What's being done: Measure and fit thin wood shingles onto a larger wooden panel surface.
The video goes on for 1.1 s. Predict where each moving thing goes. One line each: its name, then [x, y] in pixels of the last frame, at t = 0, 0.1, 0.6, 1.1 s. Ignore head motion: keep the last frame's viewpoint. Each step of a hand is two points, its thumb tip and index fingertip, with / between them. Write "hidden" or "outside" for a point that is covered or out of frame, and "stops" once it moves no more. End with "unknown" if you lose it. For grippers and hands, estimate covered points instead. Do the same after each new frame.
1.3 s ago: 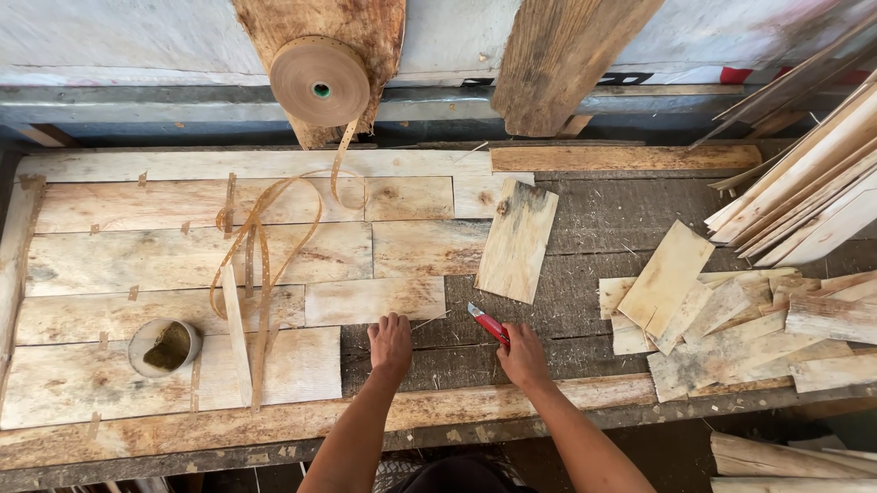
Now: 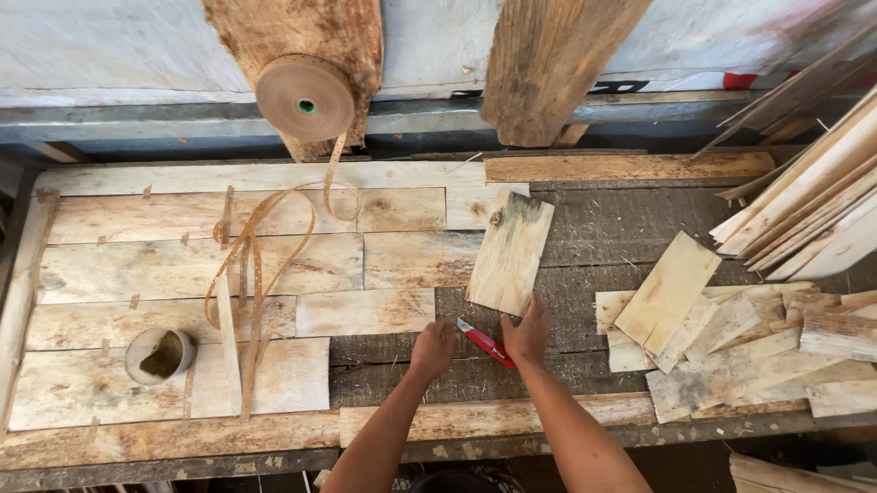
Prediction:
pale wood shingle with dark knot: [510, 252] [506, 251] [497, 252] [442, 276]
left hand: [458, 339]/[453, 329] [457, 321]/[450, 304] [465, 300]/[462, 298] [462, 335]/[461, 336]
right hand: [502, 317]/[536, 292] [497, 323]/[520, 296] [494, 327]/[504, 310] [489, 319]/[507, 307]

